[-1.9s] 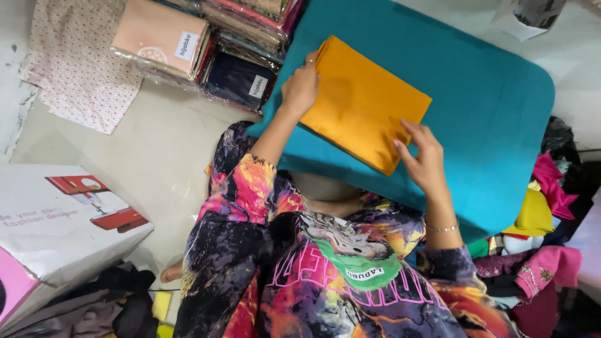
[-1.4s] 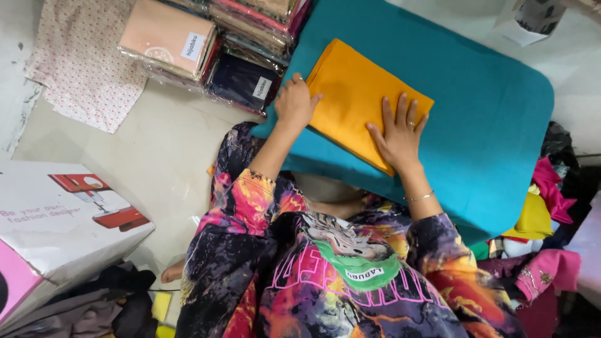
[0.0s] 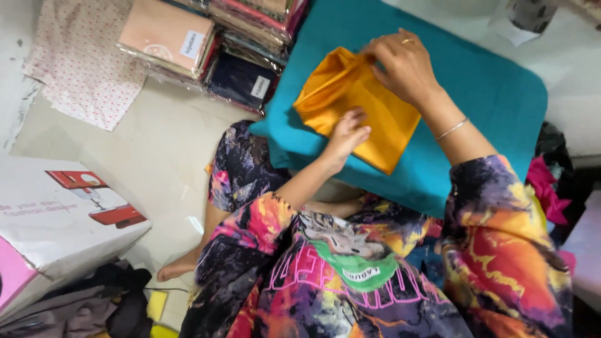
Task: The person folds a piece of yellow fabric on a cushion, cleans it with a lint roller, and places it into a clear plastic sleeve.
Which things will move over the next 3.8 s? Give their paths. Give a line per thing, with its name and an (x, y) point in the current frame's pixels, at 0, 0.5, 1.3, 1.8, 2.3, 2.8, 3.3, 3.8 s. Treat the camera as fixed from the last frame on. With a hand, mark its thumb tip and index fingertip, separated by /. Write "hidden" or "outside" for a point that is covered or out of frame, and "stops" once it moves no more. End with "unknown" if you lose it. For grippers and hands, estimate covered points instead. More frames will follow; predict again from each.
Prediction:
yellow fabric: (362, 109) (354, 102) (352, 103) (350, 102) (350, 104) (355, 107) (359, 106) (354, 98)
left hand: (366, 131)/(357, 109) (338, 140)/(342, 128) (372, 155)/(374, 152) (381, 158)/(380, 157) (370, 148)/(378, 142) (322, 110)/(314, 118) (376, 181)/(393, 137) (378, 139)/(387, 144)
right hand: (375, 63)/(373, 52) (405, 89)/(408, 78) (415, 93)/(417, 77) (417, 93)/(419, 81) (430, 107)/(435, 90) (400, 153)/(410, 133) (405, 148)/(419, 128) (419, 114)/(418, 102)

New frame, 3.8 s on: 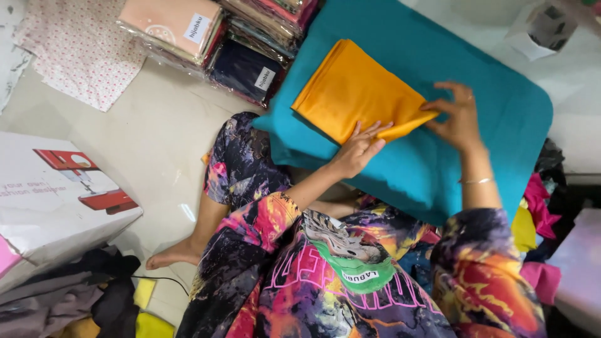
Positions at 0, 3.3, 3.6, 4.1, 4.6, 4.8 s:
yellow fabric: (362, 97) (438, 144) (438, 144) (438, 144) (443, 136) (439, 139)
clear plastic sleeve: hidden (496, 37) (360, 77) (354, 85) (346, 84) (346, 84)
left hand: (383, 141)/(390, 147) (447, 21)/(444, 16) (385, 112)/(381, 114) (367, 133)/(371, 106) (394, 159)/(430, 132) (413, 133)/(413, 135)
right hand: (424, 119)/(425, 108) (465, 174)/(468, 170) (433, 167)/(435, 168) (419, 177)/(427, 153) (430, 161)/(427, 153) (430, 175)/(433, 158)

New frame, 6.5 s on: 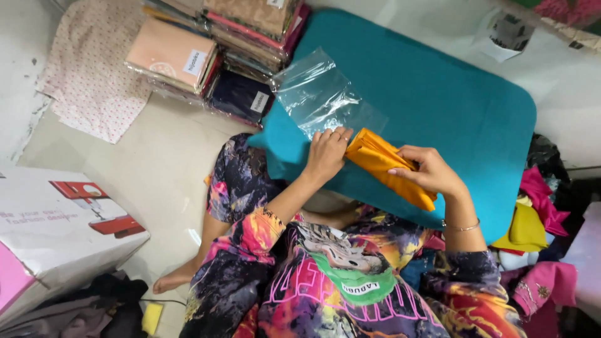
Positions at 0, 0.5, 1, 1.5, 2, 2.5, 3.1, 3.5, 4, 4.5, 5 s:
yellow fabric: (391, 169) (402, 168) (382, 158) (376, 137) (377, 139) (381, 140) (392, 148) (395, 164) (408, 171) (404, 165) (403, 165)
clear plastic sleeve: (326, 99) (354, 97) (348, 102) (336, 85) (328, 84) (336, 84) (357, 95) (355, 107) (372, 110) (363, 114) (356, 111)
left hand: (340, 152)/(351, 128) (363, 147)/(384, 127) (365, 144)/(359, 130) (350, 111)/(356, 110) (351, 115)/(358, 115) (364, 118)/(362, 119) (371, 119)/(377, 122) (381, 142)/(373, 144) (384, 143)/(378, 148) (386, 152)/(378, 149) (387, 156)/(379, 142)
right hand: (393, 171)/(394, 168) (400, 175)/(405, 166) (380, 159)/(384, 156) (372, 152)/(376, 143) (348, 157)/(348, 126) (408, 154)/(419, 147) (402, 176)/(404, 165) (410, 185)/(418, 173) (421, 190)/(431, 180) (422, 186)/(431, 174) (421, 183)/(430, 170)

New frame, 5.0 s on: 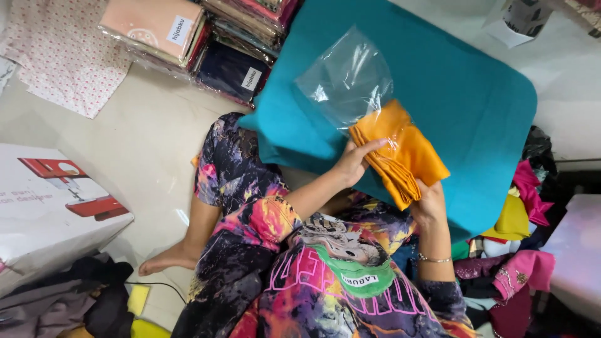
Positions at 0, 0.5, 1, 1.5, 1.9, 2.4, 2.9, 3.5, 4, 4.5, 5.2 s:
yellow fabric: (399, 153) (408, 154) (399, 147) (394, 137) (391, 135) (375, 110) (368, 115) (353, 93) stops
clear plastic sleeve: (355, 94) (379, 96) (370, 99) (368, 104) (369, 110) (371, 110) (368, 116) (358, 104) (356, 103) (364, 108) (360, 107)
left hand: (384, 143)/(375, 128) (393, 147)/(390, 130) (389, 147)/(380, 139) (393, 150)/(384, 141) (390, 145)/(382, 141) (390, 148)/(382, 143) (363, 176)/(359, 136) (360, 157)/(375, 134) (365, 158)/(378, 135) (371, 159)/(385, 139) (356, 135)/(356, 99)
right hand: (416, 172)/(426, 159) (417, 176)/(427, 162) (405, 172)/(418, 155) (406, 159)/(413, 151) (398, 162)/(409, 149) (384, 137)/(400, 120) (385, 152)/(395, 137) (376, 150)/(381, 137) (369, 137)/(367, 120) (355, 123)/(357, 97) (344, 148)/(348, 124)

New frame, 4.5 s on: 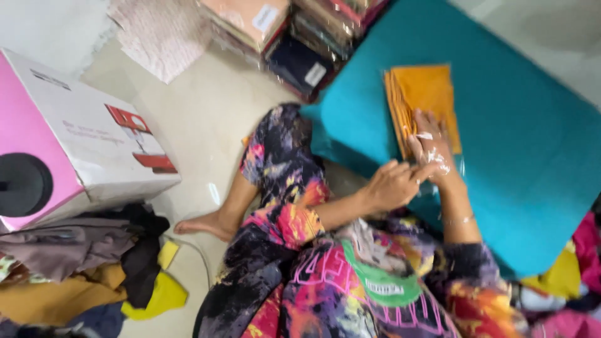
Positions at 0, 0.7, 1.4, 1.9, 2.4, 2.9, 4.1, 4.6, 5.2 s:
yellow fabric: (422, 111) (418, 109) (424, 107) (435, 102) (423, 120) (415, 115) stops
clear plastic sleeve: (424, 124) (418, 123) (423, 116) (436, 104) (427, 130) (422, 132) (422, 132) (422, 132) (421, 125)
white hijabku label: hidden hidden hidden hidden hidden hidden hidden outside (485, 198)
left hand: (418, 178)/(438, 160) (407, 150)/(414, 115) (409, 149)/(418, 143) (441, 133)/(458, 101) (419, 140)/(424, 109) (436, 157)/(451, 122) (431, 151)/(443, 127) (453, 205)/(471, 173) (436, 194)/(438, 190)
right hand: (408, 138)/(415, 113) (391, 162)/(399, 138) (392, 179)/(412, 137) (475, 133)/(472, 126) (488, 170)/(481, 164) outside outside outside (487, 203)/(496, 186)

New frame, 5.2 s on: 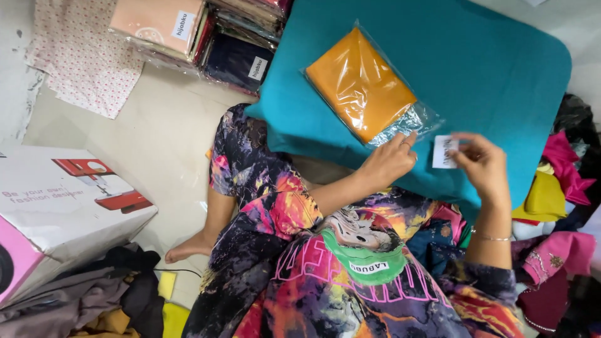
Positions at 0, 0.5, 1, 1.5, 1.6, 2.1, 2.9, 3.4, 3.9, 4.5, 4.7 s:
yellow fabric: (361, 84) (361, 84) (361, 84) (361, 84) (361, 84) (361, 84) (365, 88) (361, 89) (402, 67) (404, 82) (400, 86)
clear plastic sleeve: (371, 94) (368, 94) (370, 97) (369, 97) (370, 98) (374, 97) (376, 101) (377, 100) (428, 68) (400, 87) (392, 101)
white hijabku label: (446, 151) (399, 125) (357, 79) (348, 64) (346, 63) (346, 57) (347, 59) (343, 60) (358, 53) hidden hidden
left hand: (401, 158)/(402, 154) (410, 144)/(412, 151) (426, 149)/(421, 159) (420, 153)/(417, 160) (424, 153)/(419, 163) (414, 123)/(406, 117) (382, 103)/(389, 82) (408, 105)/(412, 101) (451, 57)/(449, 46) (355, 114)/(359, 106) (351, 130)/(352, 127)
right hand: (450, 155)/(454, 136) (413, 129)/(411, 122) (372, 103)/(371, 75) (371, 89)/(364, 69) (369, 86)/(362, 67) (367, 87)/(359, 66) (447, 141)/(442, 127) (448, 144)/(444, 130) (435, 152)/(464, 97) (418, 132)/(416, 130) (400, 154)/(399, 151)

